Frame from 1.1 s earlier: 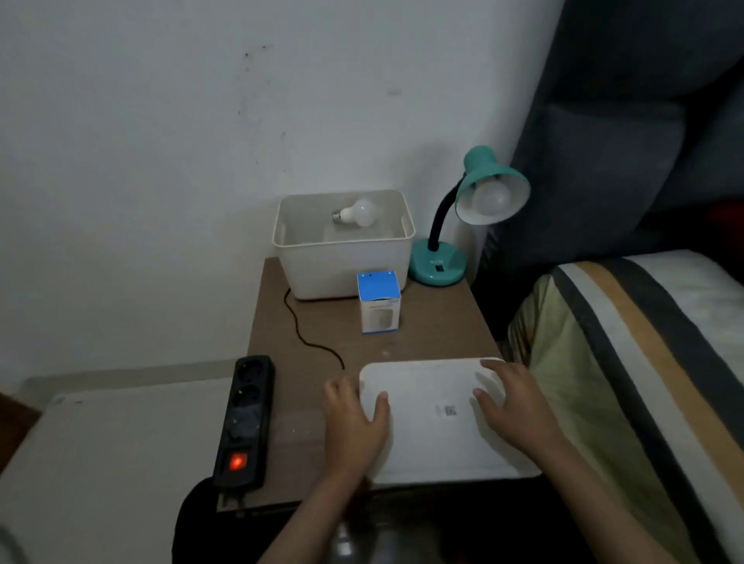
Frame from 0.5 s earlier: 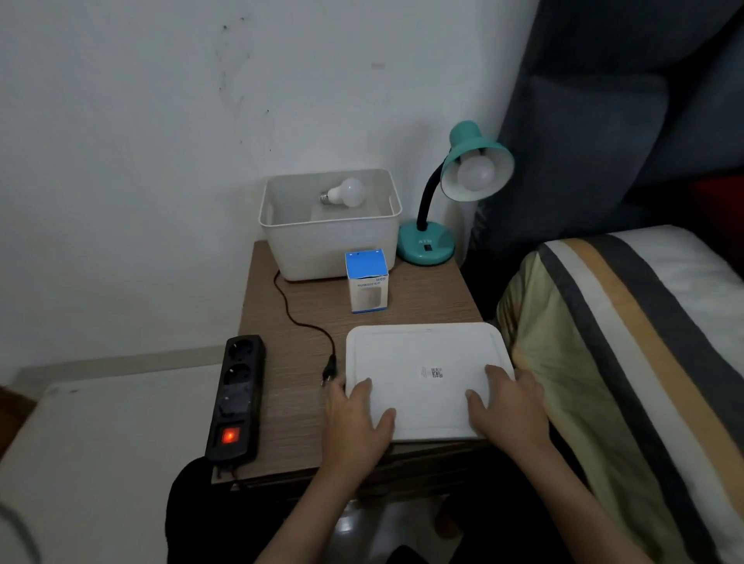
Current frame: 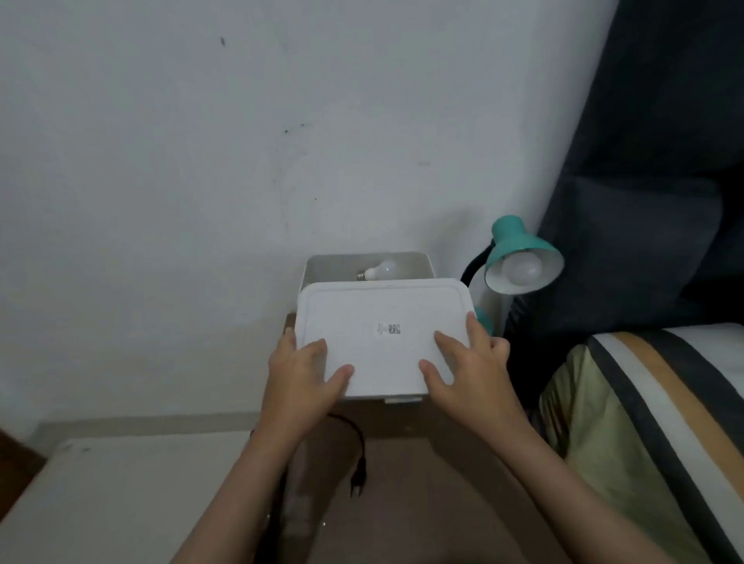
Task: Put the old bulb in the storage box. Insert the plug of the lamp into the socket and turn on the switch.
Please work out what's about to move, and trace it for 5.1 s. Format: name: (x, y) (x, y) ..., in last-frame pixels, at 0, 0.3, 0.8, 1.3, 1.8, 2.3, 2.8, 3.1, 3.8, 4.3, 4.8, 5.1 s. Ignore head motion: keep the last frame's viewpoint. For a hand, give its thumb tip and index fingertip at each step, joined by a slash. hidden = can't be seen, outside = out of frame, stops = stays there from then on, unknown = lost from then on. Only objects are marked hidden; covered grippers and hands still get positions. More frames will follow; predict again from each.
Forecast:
white storage box lid: (386, 335) (368, 277) stops
black lamp plug with cord: (359, 474) (359, 474) (359, 474) (359, 474) (359, 474) (359, 474) (350, 477) (313, 443) (265, 432) stops
left hand: (349, 365)/(322, 354) (336, 296)/(313, 297) (341, 290)/(321, 295) (341, 292)/(321, 292) (338, 290)/(317, 285) (289, 465)/(267, 433) (274, 517)/(253, 491) stops
right hand: (424, 362)/(438, 330) (397, 291)/(409, 274) (393, 286)/(405, 278) (395, 290)/(406, 279) (393, 291)/(407, 284) (362, 450)/(363, 435) (343, 469)/(342, 455) (302, 434)/(302, 430) (259, 437)/(253, 429) (253, 446)/(250, 439) (262, 442)/(256, 439) (261, 441)/(257, 433)

